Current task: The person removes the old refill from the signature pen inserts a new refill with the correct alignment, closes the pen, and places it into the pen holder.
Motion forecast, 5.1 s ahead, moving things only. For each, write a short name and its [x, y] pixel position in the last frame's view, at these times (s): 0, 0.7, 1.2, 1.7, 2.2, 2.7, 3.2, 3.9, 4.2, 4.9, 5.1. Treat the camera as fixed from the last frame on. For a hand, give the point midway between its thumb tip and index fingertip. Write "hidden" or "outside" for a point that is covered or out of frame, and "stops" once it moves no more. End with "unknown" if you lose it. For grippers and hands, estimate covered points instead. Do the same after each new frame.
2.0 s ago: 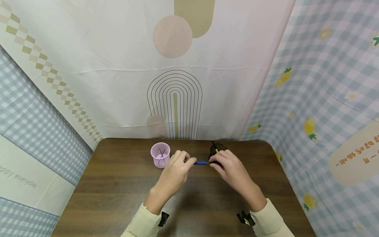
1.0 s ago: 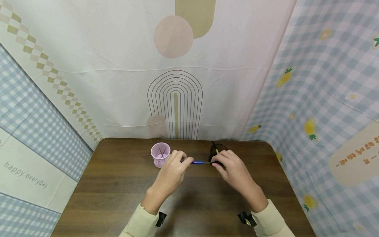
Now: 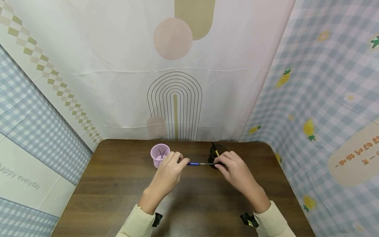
blue pen barrel: [190, 164] [193, 171] [195, 176] [194, 181] [191, 186] [191, 192] [191, 196] [191, 197] [191, 198] [187, 198] [187, 198]
left hand: [186, 162] [187, 168] [190, 173] [190, 178] [189, 184] [187, 190] [187, 193] [188, 194] [188, 195] [191, 192] [191, 188]

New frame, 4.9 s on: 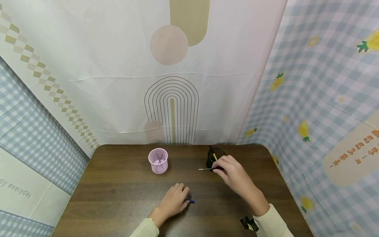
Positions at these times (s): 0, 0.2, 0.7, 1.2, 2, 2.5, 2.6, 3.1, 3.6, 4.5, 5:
left hand: [189, 196] [189, 191] [186, 179] [188, 170] [197, 165] [202, 168] [203, 168] [204, 170] [200, 168] [199, 169] [195, 167]

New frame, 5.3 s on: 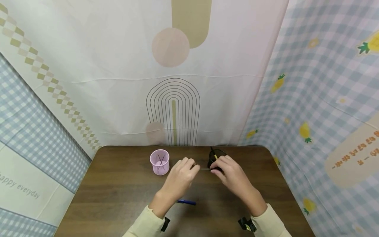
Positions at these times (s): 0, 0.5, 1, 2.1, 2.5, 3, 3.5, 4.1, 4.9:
thin pen refill: [204, 169] [203, 169] [202, 169] [199, 169] [195, 168] [195, 170] [195, 173] [194, 176] [191, 181]
left hand: [195, 168] [194, 168] [192, 168] [185, 168] [182, 167] [184, 168] [185, 172] [186, 175] [185, 179]

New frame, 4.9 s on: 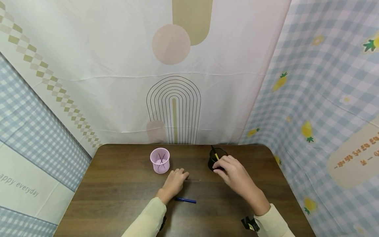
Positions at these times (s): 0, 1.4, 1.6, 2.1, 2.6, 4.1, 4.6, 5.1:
left hand: [185, 178] [186, 180] [186, 180] [186, 180] [187, 180] [183, 167] [180, 166] [171, 160]

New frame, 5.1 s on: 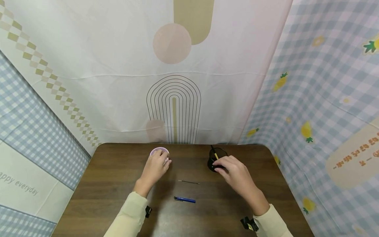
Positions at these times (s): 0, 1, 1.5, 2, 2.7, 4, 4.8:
left hand: [171, 159] [165, 154] stops

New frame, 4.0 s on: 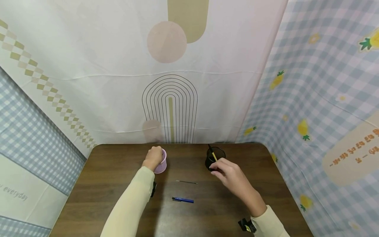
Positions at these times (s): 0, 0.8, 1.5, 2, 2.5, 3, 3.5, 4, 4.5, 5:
black pen grip section: [214, 170] [215, 170] [215, 169] [216, 169] [217, 168] [219, 166] [220, 165] [220, 165] [220, 164] [219, 162]
thin pen refill: hidden hidden [162, 155] [161, 153] [162, 151] [164, 148] [168, 148] [173, 150] [178, 153] [185, 155]
left hand: [161, 156] [161, 155] [160, 156] [159, 156] [163, 153] [166, 150] [170, 150] [174, 151] [179, 154] [185, 156]
right hand: [212, 172] [212, 172] [213, 171] [214, 171] [215, 170] [217, 168] [217, 167] [218, 166] stops

